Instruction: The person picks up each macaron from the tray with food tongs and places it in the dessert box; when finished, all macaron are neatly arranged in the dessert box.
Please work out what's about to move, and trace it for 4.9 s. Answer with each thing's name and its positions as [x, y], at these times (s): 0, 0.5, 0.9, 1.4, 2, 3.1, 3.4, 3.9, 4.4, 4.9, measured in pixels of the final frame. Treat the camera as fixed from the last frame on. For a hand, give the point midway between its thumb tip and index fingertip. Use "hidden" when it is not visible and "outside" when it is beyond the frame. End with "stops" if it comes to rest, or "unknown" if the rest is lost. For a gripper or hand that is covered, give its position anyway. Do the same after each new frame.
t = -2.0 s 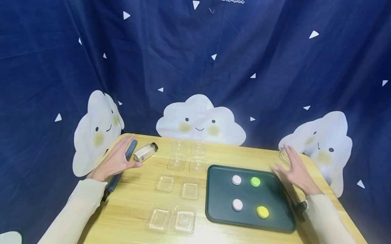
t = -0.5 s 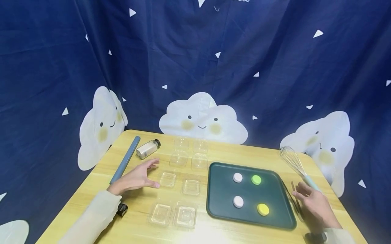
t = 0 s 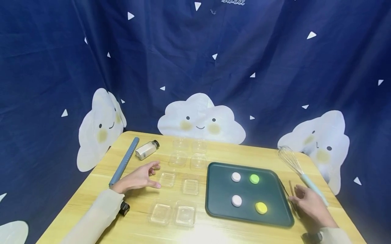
metal food tongs: [290, 195] [290, 191] [289, 189] [290, 185] [291, 172] [256, 164] [250, 168] [246, 174] [247, 178] [247, 178]
right hand: [293, 192] [293, 191] [291, 192] [294, 190] [296, 177] [260, 167] [253, 171] [250, 177] [249, 180] [250, 181]

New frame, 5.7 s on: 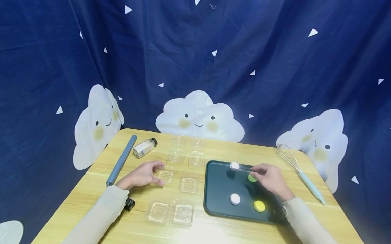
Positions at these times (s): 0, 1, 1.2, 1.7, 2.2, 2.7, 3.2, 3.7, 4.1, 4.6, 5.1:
metal food tongs: [246, 170] [246, 148] [241, 145] [224, 144] [206, 148] [191, 159] [179, 168] [175, 173] stops
pale pink macaron: [235, 166] [234, 141] [228, 139] [212, 139] [194, 145] [177, 158] [167, 169] [164, 175] stops
right hand: [251, 173] [249, 150] [244, 148] [227, 147] [209, 151] [191, 160] [181, 169] [177, 173] stops

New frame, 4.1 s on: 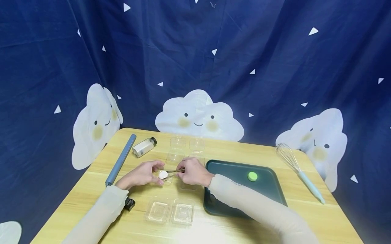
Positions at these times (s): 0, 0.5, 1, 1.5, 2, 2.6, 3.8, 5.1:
metal food tongs: [174, 173] [173, 174] [174, 173] [175, 172] [179, 170] [201, 160] [252, 160] [263, 181]
left hand: [163, 174] [163, 174] [163, 175] [163, 174] [163, 174] [167, 167] [184, 181] [184, 182]
right hand: [175, 174] [175, 176] [176, 175] [177, 174] [183, 171] [202, 163] [255, 162] [268, 183]

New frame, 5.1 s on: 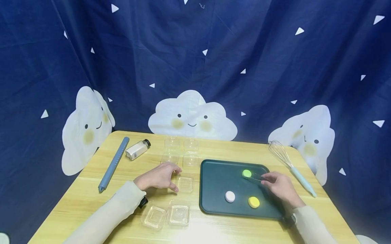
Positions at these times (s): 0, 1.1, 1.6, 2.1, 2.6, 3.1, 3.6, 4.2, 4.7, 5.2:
metal food tongs: [257, 178] [258, 177] [264, 166] [259, 154] [246, 148] [233, 147] [220, 148] [205, 157] [198, 166] [196, 174]
green macaron: [247, 174] [248, 172] [254, 160] [249, 147] [235, 140] [221, 140] [208, 144] [193, 154] [186, 164] [184, 174]
right hand: [262, 180] [262, 180] [268, 170] [263, 157] [249, 151] [235, 150] [223, 152] [208, 161] [201, 169] [198, 177]

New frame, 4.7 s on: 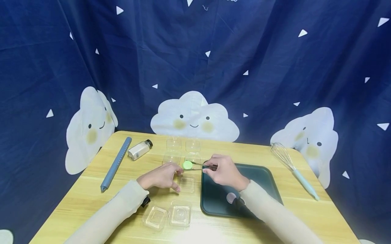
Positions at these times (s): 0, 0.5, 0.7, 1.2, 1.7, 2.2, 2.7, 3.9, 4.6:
metal food tongs: [200, 167] [198, 174] [197, 175] [197, 178] [197, 179] [197, 179] [197, 178] [201, 177] [207, 171]
green macaron: [188, 165] [186, 174] [186, 176] [186, 179] stops
right hand: [202, 170] [200, 178] [199, 179] [199, 181] [199, 182] [199, 182] [200, 182] [205, 179] [210, 173]

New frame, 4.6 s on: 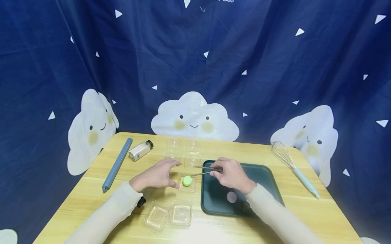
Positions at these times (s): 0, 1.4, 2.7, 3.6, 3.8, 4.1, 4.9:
metal food tongs: [206, 171] [242, 180] [244, 196] [243, 195] [243, 195] [243, 191] [247, 169]
pale pink macaron: [232, 197] [232, 197] [232, 197] [231, 195] [231, 194] [231, 190] [232, 163]
clear square plastic dessert box: [157, 217] [157, 217] [159, 208] stops
left hand: [179, 175] [156, 211] [154, 207] stops
right hand: [209, 172] [245, 183] [250, 198] [249, 199] [249, 198] [248, 195] [249, 174]

